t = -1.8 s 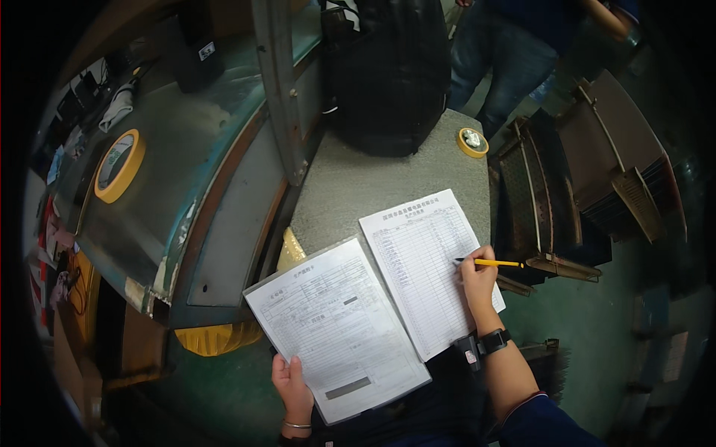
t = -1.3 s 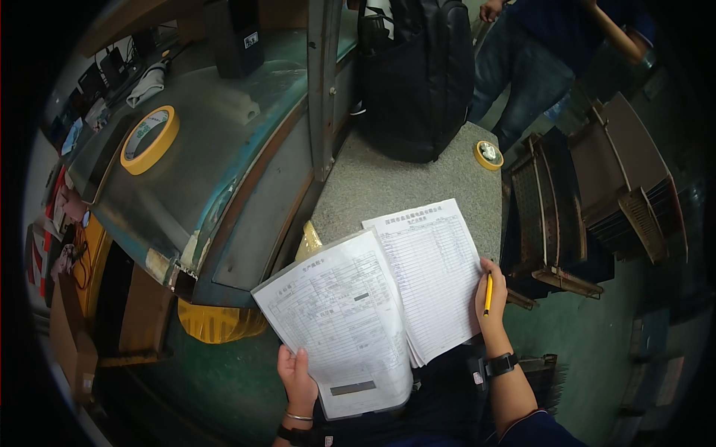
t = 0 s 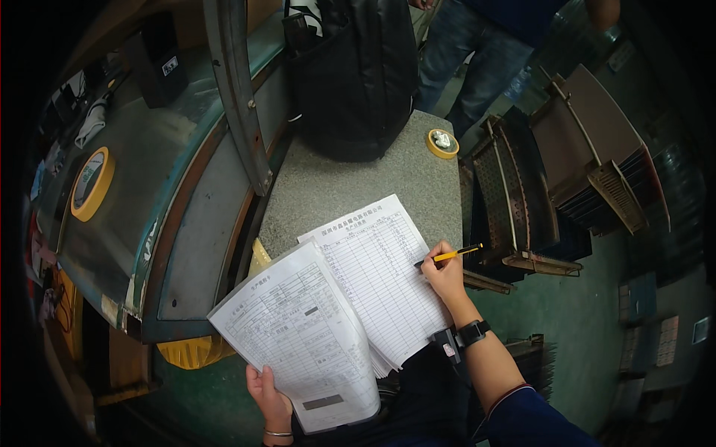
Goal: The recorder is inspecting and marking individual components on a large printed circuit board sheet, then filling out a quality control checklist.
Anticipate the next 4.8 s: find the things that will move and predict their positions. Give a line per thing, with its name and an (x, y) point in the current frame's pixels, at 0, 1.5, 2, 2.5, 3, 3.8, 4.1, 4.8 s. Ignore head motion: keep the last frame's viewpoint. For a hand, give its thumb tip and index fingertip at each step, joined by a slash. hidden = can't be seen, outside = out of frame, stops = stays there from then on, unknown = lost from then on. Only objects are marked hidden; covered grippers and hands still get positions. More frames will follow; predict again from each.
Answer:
yellow and black pen: (450, 256) (476, 310) (460, 323) (468, 305) (433, 306) (412, 266) (411, 267) (426, 263)
white form in clear plastic sleeve: (302, 337) (327, 290) (388, 273) (384, 272) (379, 270) (391, 295) (390, 294) (394, 288)
left hand: (266, 367)/(265, 356) (281, 340)/(278, 323) (397, 348)/(400, 324) (384, 338)/(388, 309) (386, 337)/(391, 312) (331, 352)/(335, 323) (331, 351)/(335, 324) (335, 349)/(344, 324)
right hand: (424, 261)/(431, 260) (458, 293)/(440, 284) (456, 309)/(458, 293) (454, 282)/(448, 266) (417, 289)/(415, 271) (390, 262)/(397, 262) (387, 265)/(394, 264) (398, 256)/(401, 256)

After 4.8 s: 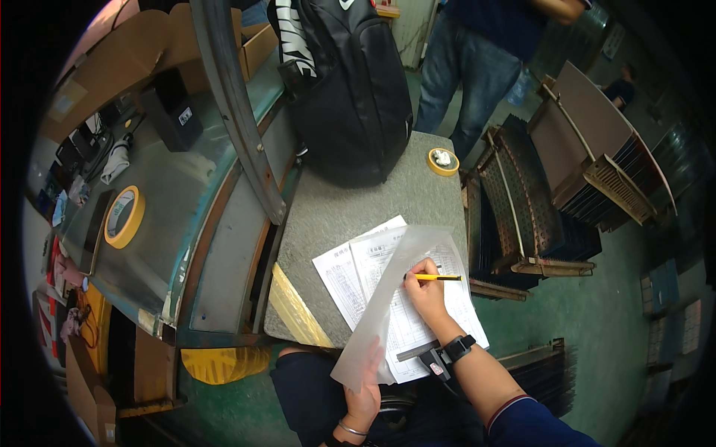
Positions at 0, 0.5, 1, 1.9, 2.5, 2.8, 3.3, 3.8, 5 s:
yellow and black pen: (433, 277) (462, 316) (407, 303) hidden hidden hidden (387, 278) stops
white form in clear plastic sleeve: (401, 302) (403, 312) (336, 311) (437, 291) (373, 282) (358, 265) (159, 224) (169, 213) (169, 213)
rack packed with dark circuit boards: (541, 380) (541, 380) (541, 380) (541, 380) (541, 380) (541, 380) (541, 380) (529, 391) hidden
left hand: (350, 360)/(359, 337) (402, 392)/(404, 360) (296, 370)/(294, 356) (385, 378)/(385, 362) (369, 372)/(371, 353) (349, 392)/(348, 384) (119, 269)/(131, 246) (238, 363)/(225, 332) (127, 238)/(107, 226)
right hand: (407, 273)/(410, 273) (452, 308)/(454, 287) (406, 299)/(400, 274) (466, 365)/(462, 345) (421, 407)/(420, 381) (465, 373)/(451, 354) (490, 358)/(496, 329) (468, 417)/(465, 411) (495, 379)/(493, 382)

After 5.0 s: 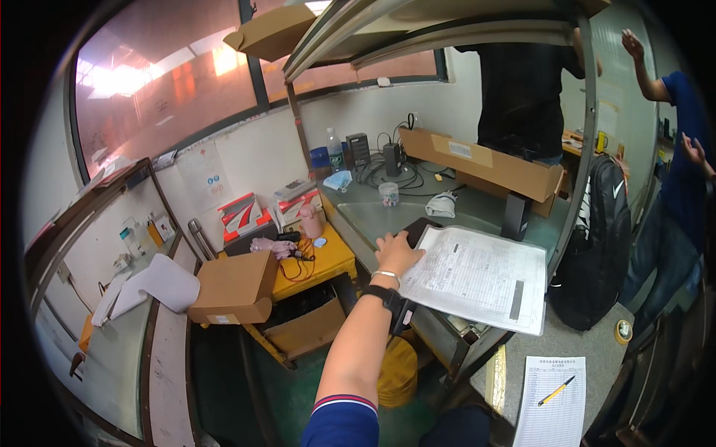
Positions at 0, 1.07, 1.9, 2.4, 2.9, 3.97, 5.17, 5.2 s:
dark smartphone: (416, 231) (256, 283) hidden hidden hidden hidden hidden hidden
left hand: (423, 256)/(405, 234) (272, 290)/(270, 291) (321, 297)/(321, 286) (450, 416)/(458, 409) outside unknown

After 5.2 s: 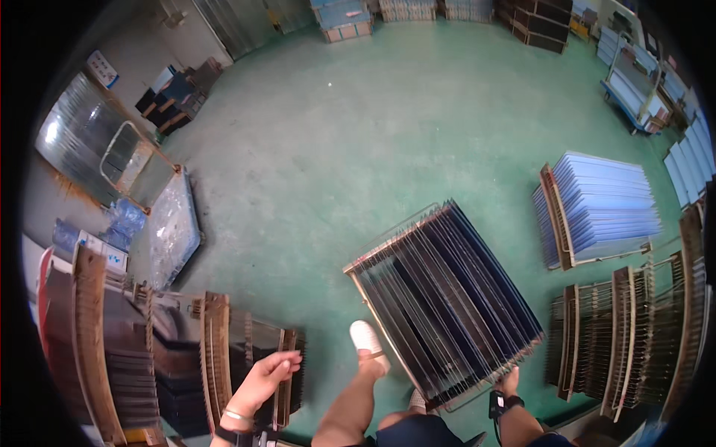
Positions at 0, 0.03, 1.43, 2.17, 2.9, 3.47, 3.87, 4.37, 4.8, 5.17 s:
rack packed with dark circuit boards: (444, 304) (444, 304) (353, 134) (221, 120) (184, 164) (154, 199) stops
left hand: (288, 366)/(296, 357) (291, 350)/(299, 344) (273, 212)/(275, 221) (196, 196)/(202, 205) (162, 223)/(166, 227) (126, 239)/(132, 248) (146, 214)/(144, 218) (178, 165)/(183, 169) (204, 169)/(206, 177) (184, 230)/(200, 254)
right hand: (513, 365)/(506, 362) (516, 368)/(510, 364) (519, 103)/(512, 125) (280, 52)/(279, 54) (225, 112)/(226, 113) (193, 165)/(194, 166) (221, 143)/(224, 147) (221, 122)/(224, 126) (198, 156)/(199, 160) (173, 209)/(177, 216)

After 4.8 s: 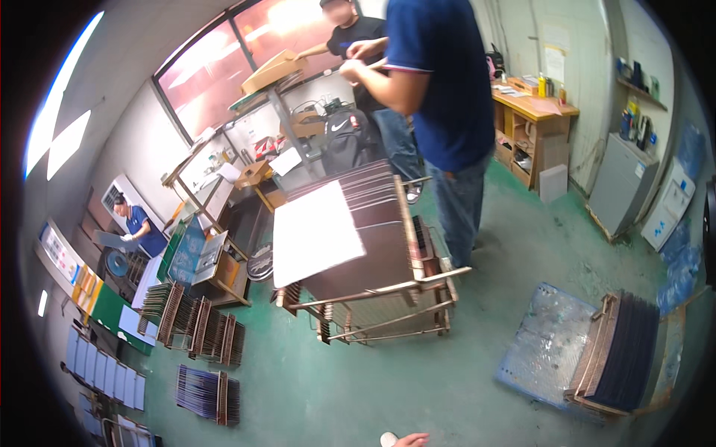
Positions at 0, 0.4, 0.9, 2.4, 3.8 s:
partly filled rack of brown boards: (358, 240) (358, 240) (358, 240) (243, 338) (321, 363)
left hand: (420, 439)/(425, 435) (270, 355)/(277, 352) (276, 268)/(284, 267) (273, 284)/(273, 294) (325, 327)/(323, 332)
right hand: outside (463, 394)/(461, 390) (427, 329)/(421, 326) (200, 359)/(209, 370) (256, 376)/(262, 380)

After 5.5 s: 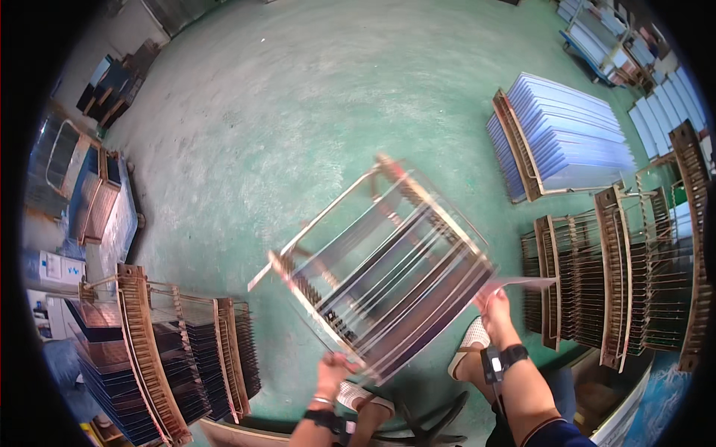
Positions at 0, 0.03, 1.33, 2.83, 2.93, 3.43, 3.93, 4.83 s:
partly filled rack of brown boards: (380, 268) (378, 272) (350, 333) stops
right hand: (493, 290)/(490, 287) (495, 283)/(491, 278) outside outside outside outside outside outside

